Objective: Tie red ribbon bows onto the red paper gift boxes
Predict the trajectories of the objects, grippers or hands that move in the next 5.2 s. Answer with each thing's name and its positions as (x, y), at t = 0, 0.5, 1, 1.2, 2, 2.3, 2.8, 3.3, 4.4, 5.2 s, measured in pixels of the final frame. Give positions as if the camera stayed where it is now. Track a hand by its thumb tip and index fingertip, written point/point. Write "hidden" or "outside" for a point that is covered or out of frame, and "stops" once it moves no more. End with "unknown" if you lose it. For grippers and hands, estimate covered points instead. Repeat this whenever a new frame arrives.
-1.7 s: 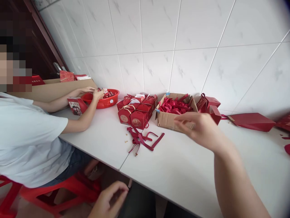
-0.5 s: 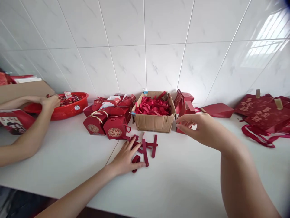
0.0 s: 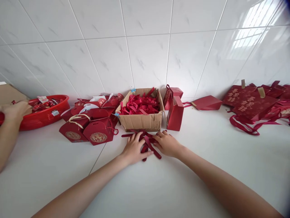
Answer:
red paper gift box with window: (175, 115) (170, 112) (170, 115) (180, 115) (79, 213) (94, 208) (117, 179) (125, 174) (106, 200) (68, 214)
bunch of dark red ribbon straps: (147, 143) (146, 140) (129, 142) stops
left hand: (153, 152)/(148, 141) (142, 136)/(143, 132) (122, 128)/(128, 129) (118, 129)/(120, 129) (122, 153)/(128, 151) (127, 153)/(126, 154) (133, 152)/(128, 160) (133, 152)/(127, 160) (130, 154)/(126, 161) (110, 157)/(104, 167)
right hand: (155, 143)/(152, 140) (166, 119)/(173, 109) (172, 114)/(183, 107) (193, 109)/(195, 108) (144, 155)/(146, 144) (139, 159)/(145, 155) (158, 128)/(158, 132) (161, 135)/(161, 132) (165, 137)/(162, 137) (165, 140)/(164, 139)

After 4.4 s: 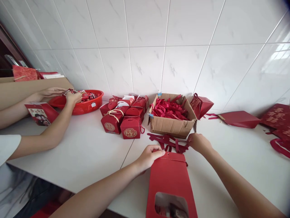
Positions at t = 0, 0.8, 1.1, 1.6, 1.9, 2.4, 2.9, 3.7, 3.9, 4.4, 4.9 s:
red paper gift box with window: (170, 185) (166, 176) (174, 166) (195, 171) (192, 162) (197, 156) (194, 160) (192, 162) (190, 162) (182, 164) (181, 160)
dark red ribbon strap: hidden hidden hidden (186, 167) (205, 155) (208, 150) (210, 145) (199, 147) (196, 149) (189, 154) (205, 184)
small gold fastener stud: hidden hidden (205, 126) (202, 150) (201, 152) (211, 143) (213, 138) hidden hidden hidden hidden
left hand: (167, 152)/(162, 158) (157, 149)/(151, 157) (171, 151)/(169, 155) (197, 144)/(197, 143) (199, 153)/(201, 159) (205, 146)/(214, 149) (207, 139)/(221, 136) (203, 137)/(212, 133) (202, 136)/(206, 137) (198, 138)/(202, 140) (175, 148)/(172, 135)
right hand: (192, 143)/(188, 143) (195, 146)/(192, 145) (209, 131)/(208, 130) (209, 162)/(203, 165) (210, 165)/(202, 169) (219, 155)/(213, 152) (218, 147)/(219, 145) (222, 143)/(210, 146) (217, 144)/(209, 146) (209, 148)/(208, 150) (212, 182)/(213, 199)

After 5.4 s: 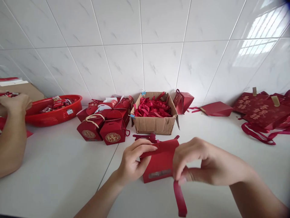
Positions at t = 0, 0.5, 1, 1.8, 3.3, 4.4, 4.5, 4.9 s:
red paper gift box with window: (159, 161) (157, 165) (157, 160) (153, 160) (155, 167) (172, 170) (169, 169) (165, 168)
dark red ribbon strap: (179, 197) (161, 160) (190, 177) (156, 157) (150, 153) (159, 130) (157, 127) (156, 123)
small gold fastener stud: hidden hidden hidden hidden (158, 152) (184, 152) (179, 150) (174, 147)
left hand: (147, 153)/(156, 151) (150, 154)/(156, 147) (148, 148)/(150, 141) (148, 150)/(150, 144) (150, 162)/(155, 152) (139, 115)/(144, 103) (140, 113)/(144, 99) (139, 115)/(148, 95)
right hand: (178, 181)/(176, 186) (167, 155)/(163, 162) (185, 166)/(174, 168) (163, 149)/(158, 154) (159, 155)/(160, 156) (185, 153)/(183, 153) (182, 154)/(179, 154) (173, 149)/(173, 150)

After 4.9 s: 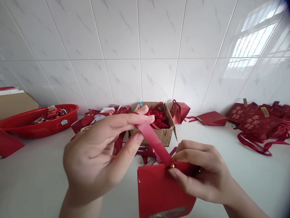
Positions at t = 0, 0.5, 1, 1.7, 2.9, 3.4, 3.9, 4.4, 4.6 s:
red paper gift box with window: (164, 191) (158, 180) (160, 162) (168, 182) (170, 156) (175, 150) (167, 149) (177, 158) (178, 160)
dark red ribbon strap: (154, 142) (165, 153) (162, 162) (159, 159) (181, 195) (188, 196) (178, 152) (179, 152) (180, 152)
left hand: (137, 134)/(145, 119) (158, 141)/(165, 141) (170, 156)/(181, 157) (165, 158)/(174, 163) (176, 184)/(194, 171) (179, 179)/(195, 175) (167, 147)/(177, 153) (174, 154)/(180, 154) (175, 153)/(181, 156)
right hand: (172, 168)/(172, 169) (177, 172)/(173, 177) (181, 165)/(175, 170) (177, 172)/(177, 168) (193, 166)/(184, 172) (196, 163)/(189, 170) (180, 152)/(175, 147) (184, 151)/(186, 155) (186, 153)/(189, 160)

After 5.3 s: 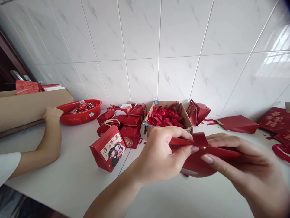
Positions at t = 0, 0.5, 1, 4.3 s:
red paper gift box with window: (200, 162) (205, 172) (199, 183) (204, 114)
dark red ribbon strap: (199, 140) (201, 139) (200, 141) (200, 101)
left hand: (202, 149)/(201, 148) (213, 157)/(203, 141) (207, 146)/(205, 146) unknown
right hand: (203, 156)/(205, 145) (206, 154)/(208, 147) (196, 156)/(199, 153) (273, 150)/(262, 144)

